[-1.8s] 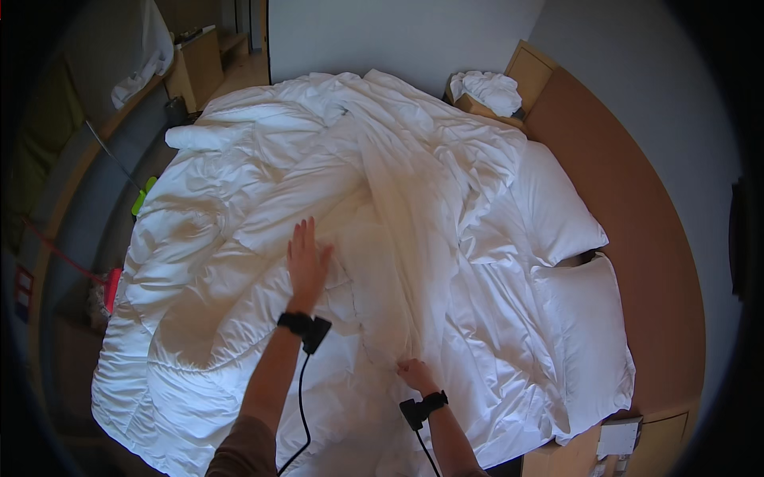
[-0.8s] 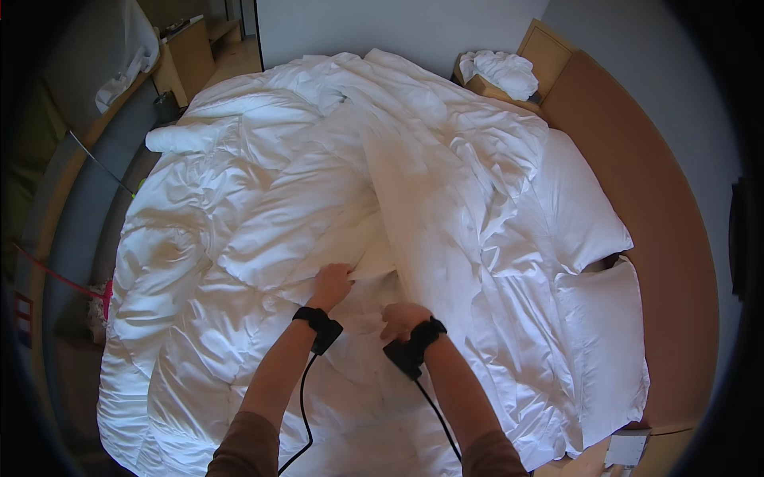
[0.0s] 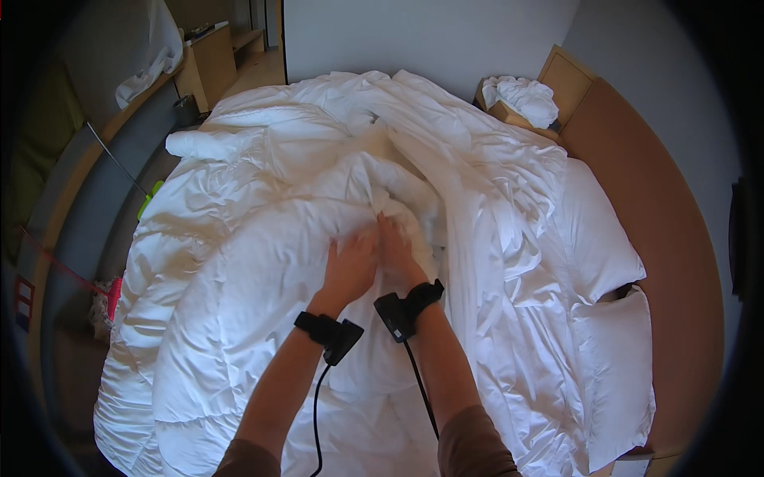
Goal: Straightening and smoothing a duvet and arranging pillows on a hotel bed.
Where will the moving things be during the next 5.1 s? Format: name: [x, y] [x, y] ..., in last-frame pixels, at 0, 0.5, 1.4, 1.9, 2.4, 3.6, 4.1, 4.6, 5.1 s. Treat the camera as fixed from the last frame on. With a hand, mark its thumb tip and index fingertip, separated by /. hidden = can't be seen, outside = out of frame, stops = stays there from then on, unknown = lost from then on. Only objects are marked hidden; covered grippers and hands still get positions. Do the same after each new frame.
white quilted duvet: [245, 280] [250, 280] [273, 272] [273, 276] [276, 274] [289, 310] [286, 299] [308, 290] [314, 299]
white duvet cover: [477, 221] [477, 221] [487, 220] [486, 212] [474, 221] [473, 252] [460, 276] stops
left hand: [365, 275]/[364, 246] [369, 314]/[354, 303] [384, 296]/[383, 293] [439, 299]/[425, 263] [407, 311]/[399, 303] [416, 332]/[412, 315] [413, 361]/[401, 355] [410, 270]/[407, 266] [413, 350]/[405, 342]
right hand: [369, 245]/[376, 221] [394, 353]/[406, 327] [416, 263]/[408, 260] [457, 247]/[460, 239] [427, 299]/[428, 305] [499, 399]/[497, 395] [428, 377]/[438, 367] [438, 361]/[448, 343] [435, 365]/[438, 354]

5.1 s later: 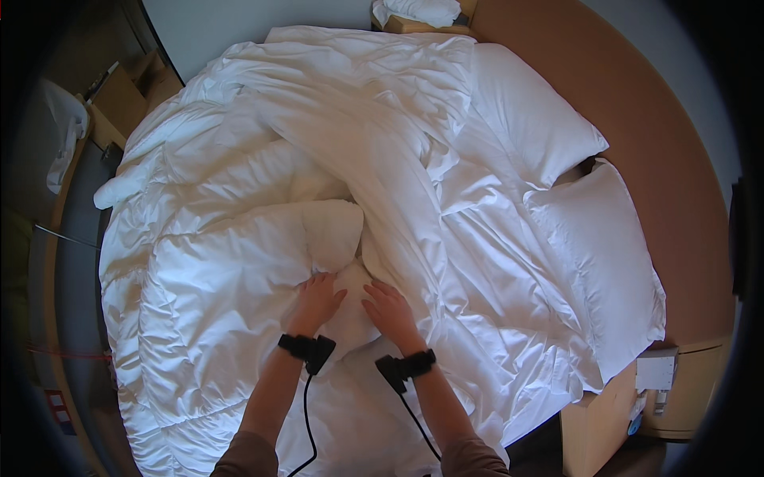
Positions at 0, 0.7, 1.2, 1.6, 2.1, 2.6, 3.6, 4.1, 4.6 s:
white quilted duvet: [227, 274] [206, 357] [217, 397] [215, 386] [212, 339] [180, 379] [187, 399] [166, 404] [174, 411]
white duvet cover: [396, 185] [396, 185] [396, 185] [396, 185] [393, 221] [380, 216] [376, 245] [440, 251] [382, 235]
left hand: [346, 296]/[338, 288] [372, 428]/[370, 418] [358, 442]/[352, 424] [383, 418]/[397, 396] [347, 410]/[359, 399] [345, 389]/[349, 377] [401, 426]/[390, 401] [336, 446]/[334, 422] [396, 428]/[383, 422]
right hand: [369, 307]/[371, 294] [421, 405]/[414, 393] [393, 446]/[375, 425] [403, 407]/[401, 397] [422, 363]/[421, 369] [411, 442]/[427, 446] [450, 445]/[472, 433] [628, 362]/[627, 343] [429, 414]/[440, 391]

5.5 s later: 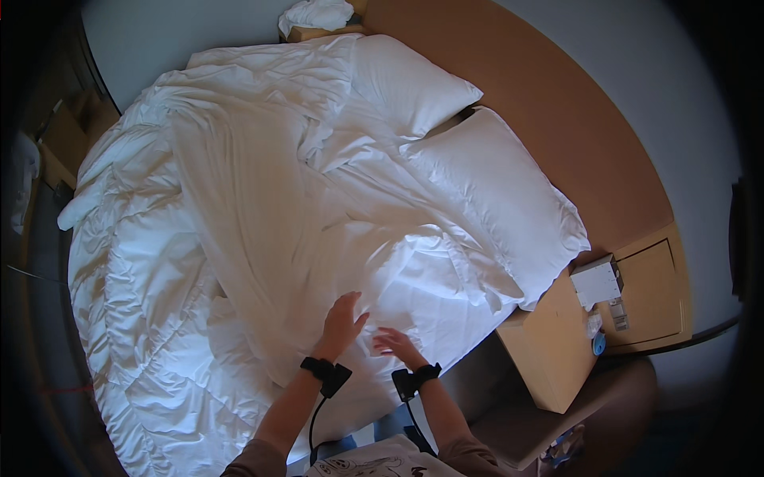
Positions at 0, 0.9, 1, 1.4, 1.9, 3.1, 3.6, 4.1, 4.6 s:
white quilted duvet: [155, 298] [171, 315] [171, 315] [141, 341] [102, 321] [120, 315] [115, 323] [130, 313] [127, 310]
white duvet cover: [292, 209] [366, 192] [361, 192] [309, 206] [259, 220] [282, 183] [246, 222] [255, 216] [236, 209]
left hand: [367, 317]/[360, 295] [473, 313]/[468, 302] [459, 308]/[452, 300] [286, 289]/[277, 280] [228, 322]/[237, 308] [291, 226]/[304, 227] [224, 333]/[234, 325] [233, 378]/[244, 357] [215, 291]/[209, 282]
right hand: [381, 338]/[378, 332] [545, 184]/[562, 181] [538, 190]/[554, 185] [321, 324]/[333, 291] [288, 347]/[288, 330] [340, 286]/[341, 267] [254, 368]/[257, 348] [296, 317]/[301, 305] [307, 311]/[298, 294]

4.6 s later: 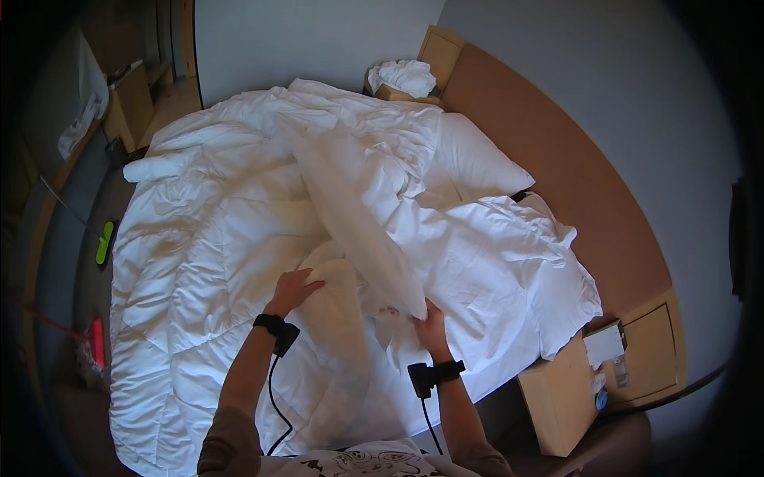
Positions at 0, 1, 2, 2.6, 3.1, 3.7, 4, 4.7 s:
white quilted duvet: [215, 280] [235, 270] [266, 257] [267, 259] [277, 273] [302, 280] stops
white duvet cover: [392, 224] [396, 228] [407, 221] [395, 244] [410, 250] [422, 249] stops
left hand: [328, 287]/[317, 280] [380, 346]/[374, 322] [397, 298]/[401, 288] [386, 332]/[393, 327] [398, 337]/[399, 331] [412, 338]/[411, 336] [412, 329]/[413, 331] [405, 332]/[407, 331]
right hand: [415, 314]/[410, 300] [381, 339]/[382, 328] [431, 321]/[429, 317] [400, 353]/[397, 342] [437, 333]/[438, 336] [439, 350]/[446, 348] [471, 329]/[469, 330] [431, 333]/[446, 320]

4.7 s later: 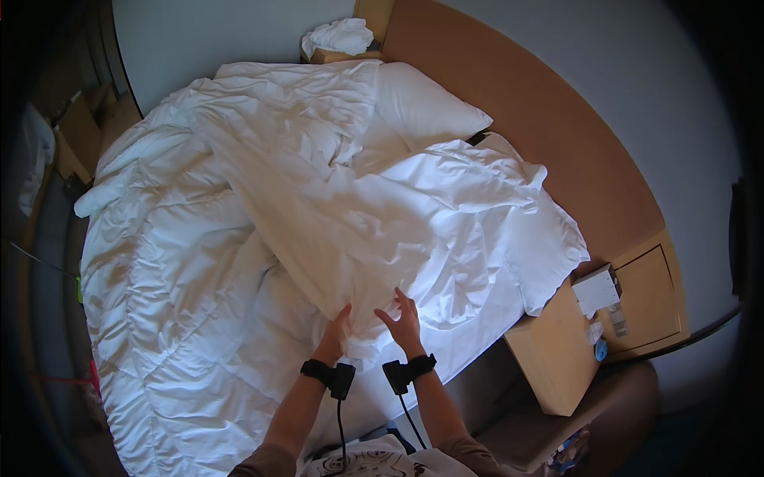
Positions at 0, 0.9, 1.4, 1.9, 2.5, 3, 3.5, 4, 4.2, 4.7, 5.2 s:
left hand: [350, 313]/[355, 310] [346, 314]/[345, 306] [328, 326]/[315, 322] [343, 333]/[352, 328] [347, 338]/[352, 332] [347, 331]/[357, 324] [358, 323]/[365, 317] [335, 327]/[342, 320] [345, 319]/[351, 313] [339, 324]/[339, 321] [349, 330]/[349, 327]
right hand: [378, 311]/[393, 293] [392, 308]/[393, 310] [367, 334]/[364, 327] [360, 354]/[359, 344] [374, 342]/[371, 331] [380, 311]/[385, 307] [396, 322]/[398, 305] [399, 336]/[396, 327] [382, 361]/[377, 355] [388, 332]/[395, 318] [377, 339]/[381, 339]

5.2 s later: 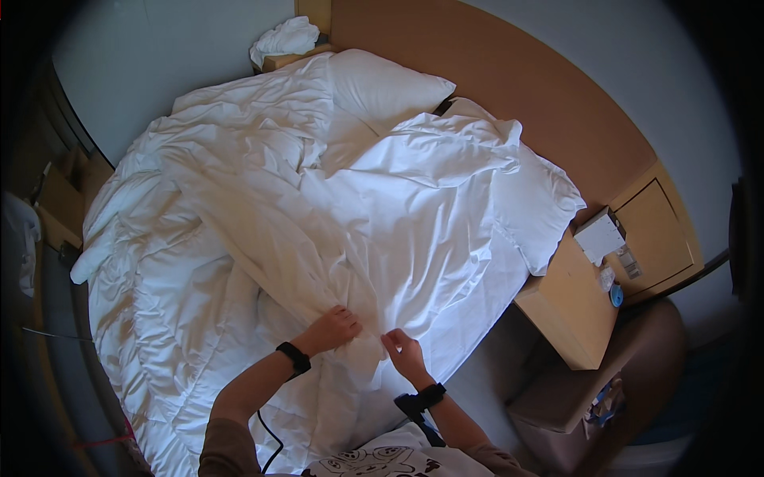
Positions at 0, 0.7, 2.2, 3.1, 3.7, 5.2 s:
left hand: [352, 333]/[352, 331] [353, 324]/[353, 320] [343, 330]/[346, 327] [341, 323]/[347, 318] [342, 329]/[349, 321] [340, 333]/[346, 329]
right hand: [382, 337]/[386, 337] [362, 315]/[365, 312] [379, 308]/[386, 307] [405, 317]/[407, 306] [418, 360]/[416, 360] [415, 334]/[414, 333]

